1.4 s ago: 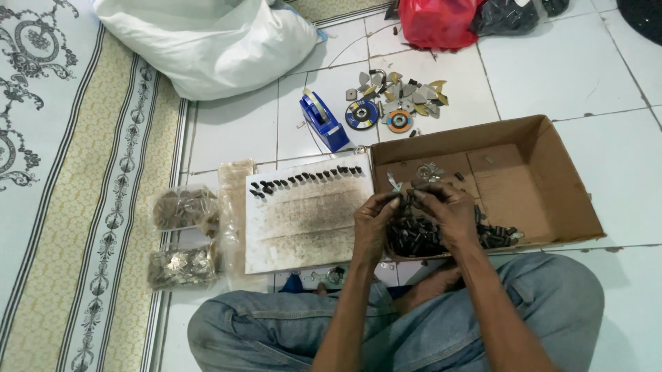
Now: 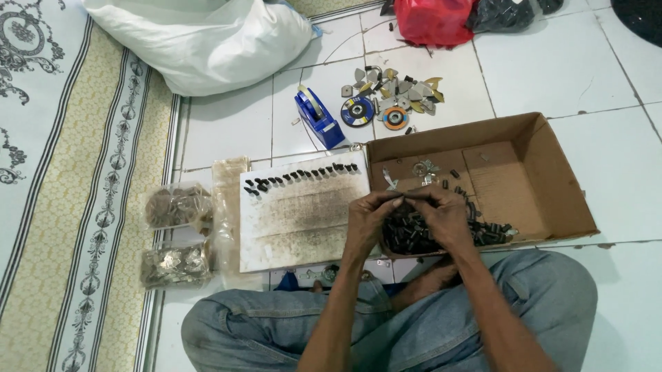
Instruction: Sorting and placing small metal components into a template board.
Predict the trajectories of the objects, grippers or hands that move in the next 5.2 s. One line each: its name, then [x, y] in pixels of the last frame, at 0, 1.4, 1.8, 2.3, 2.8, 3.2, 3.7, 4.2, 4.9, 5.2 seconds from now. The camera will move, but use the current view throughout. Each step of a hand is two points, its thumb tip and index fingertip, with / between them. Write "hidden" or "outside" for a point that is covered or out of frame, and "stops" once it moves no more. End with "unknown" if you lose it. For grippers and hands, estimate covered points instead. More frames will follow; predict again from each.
small black metal component: [402, 194] [278, 192] [278, 191] [276, 191] [270, 189] stops
left hand: [401, 203]/[398, 195] [272, 201]/[268, 191] [278, 202]/[273, 193] [278, 205]/[273, 198] [390, 210]/[392, 200] [400, 222]/[403, 217] [400, 218]/[405, 203] [401, 214]/[408, 201] [396, 218]/[400, 201] [400, 219]/[402, 201]
right hand: [413, 200]/[410, 195] [280, 190]/[278, 186] [280, 190]/[277, 184] [280, 196]/[278, 185] [411, 192]/[413, 185] [414, 207]/[421, 203] [427, 212]/[424, 199] [432, 198]/[429, 192] [437, 211]/[433, 198] [443, 206]/[446, 209]

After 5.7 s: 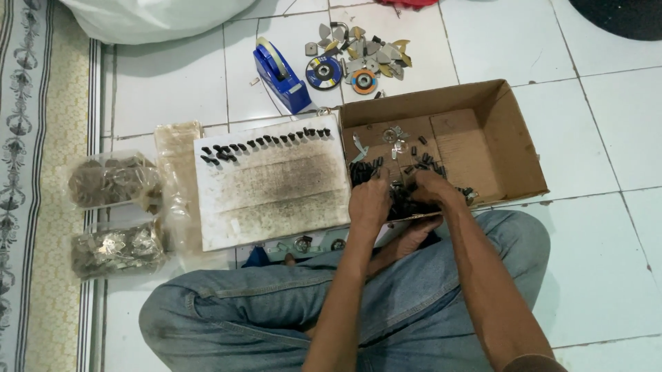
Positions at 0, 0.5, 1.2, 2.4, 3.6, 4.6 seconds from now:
small black metal component: hidden hidden [410, 161] [406, 163] [253, 160] [253, 157]
left hand: [379, 191]/[381, 171] [379, 188]/[384, 169] [396, 166]/[393, 158] [398, 171]/[394, 163] [261, 170]/[254, 157] [260, 172]/[253, 154]
right hand: [399, 200]/[408, 184] [406, 176]/[405, 166] [409, 156]/[410, 151] [406, 161]/[404, 158] [266, 155]/[266, 151] [265, 153]/[264, 148]

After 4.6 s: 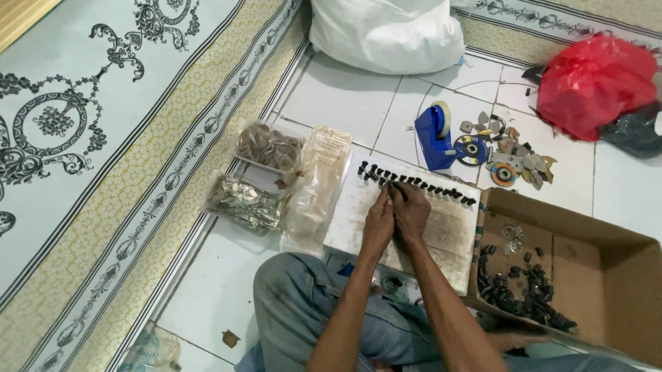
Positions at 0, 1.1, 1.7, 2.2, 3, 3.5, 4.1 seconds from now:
left hand: [389, 202]/[387, 184] [392, 201]/[383, 190] [508, 277]/[511, 262] [462, 271]/[464, 283] [469, 277]/[471, 290] stops
right hand: [393, 188]/[395, 184] [396, 188]/[397, 183] [508, 276]/[508, 272] [472, 270]/[481, 268] [492, 284]/[489, 265] [489, 286]/[493, 281] [489, 283]/[488, 275]

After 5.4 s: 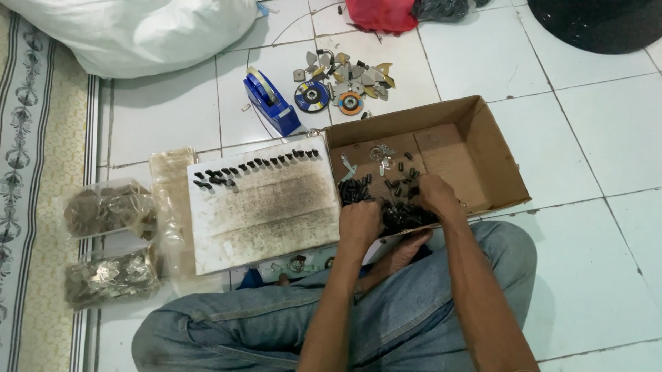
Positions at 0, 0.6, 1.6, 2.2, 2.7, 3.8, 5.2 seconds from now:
small black metal component: hidden [392, 188] [388, 173] [377, 176] [383, 183] [261, 190] [240, 182]
left hand: [371, 212]/[373, 222] [383, 191]/[380, 187] [370, 174]/[368, 172] [370, 175]/[367, 174] [379, 184]/[374, 181] [264, 201]/[258, 192] [268, 198]/[258, 186]
right hand: [415, 189]/[411, 183] [385, 193]/[386, 182] [391, 172]/[391, 167] [385, 177]/[385, 173] [389, 181]/[386, 176] [271, 188]/[270, 183] [269, 187]/[263, 178]

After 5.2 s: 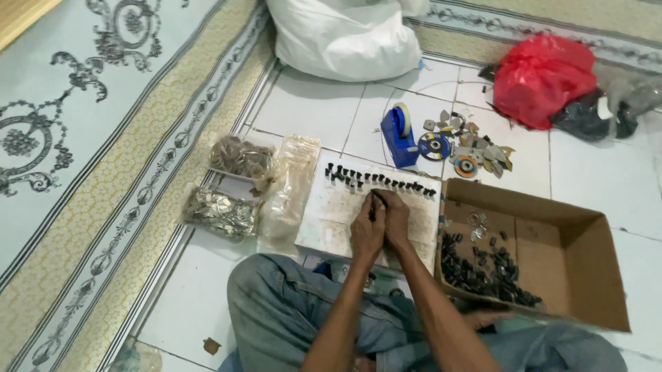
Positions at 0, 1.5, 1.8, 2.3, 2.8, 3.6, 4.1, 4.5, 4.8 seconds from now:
left hand: [382, 207]/[371, 194] [456, 271]/[455, 275] [456, 271]/[455, 275] [455, 271]/[454, 276] [455, 272]/[454, 278] [454, 275]/[453, 281] [487, 255]/[477, 258] [476, 246]/[476, 245] [471, 248]/[471, 245]
right hand: [377, 200]/[374, 190] [477, 267]/[480, 275] [476, 274]/[478, 263] [495, 271]/[496, 274] [486, 271]/[486, 283] [478, 258]/[486, 268] [474, 256]/[476, 246] [476, 260]/[479, 244] [480, 254]/[482, 242]

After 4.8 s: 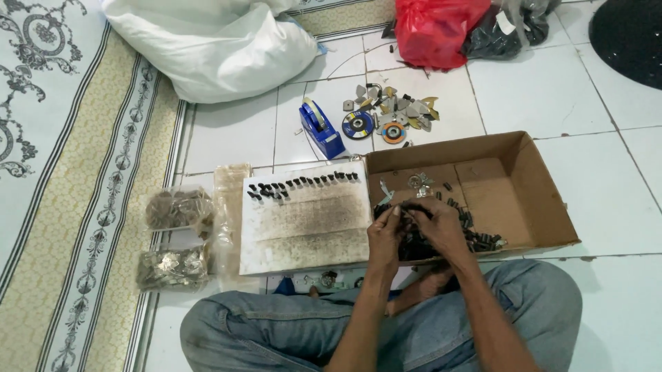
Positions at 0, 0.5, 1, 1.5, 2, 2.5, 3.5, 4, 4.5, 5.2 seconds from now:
small black metal component: [403, 208] [409, 205] [409, 205] [404, 207] [404, 212] [383, 215] [298, 188] stops
left hand: [399, 209]/[402, 206] [399, 209]/[398, 204] [403, 213]/[399, 204] [400, 212]/[395, 205] [401, 217]/[398, 210] [383, 219]/[382, 212] [302, 196]/[297, 192] [308, 198]/[301, 192] [399, 205]/[400, 198] [411, 225]/[411, 227]
right hand: [410, 212]/[408, 200] [421, 202]/[422, 194] [419, 201]/[418, 197] [412, 204]/[411, 202] [406, 211]/[406, 212] [392, 215]/[391, 214] [309, 188]/[306, 179] [310, 190]/[306, 179] [434, 210]/[428, 203] [445, 217]/[449, 222]

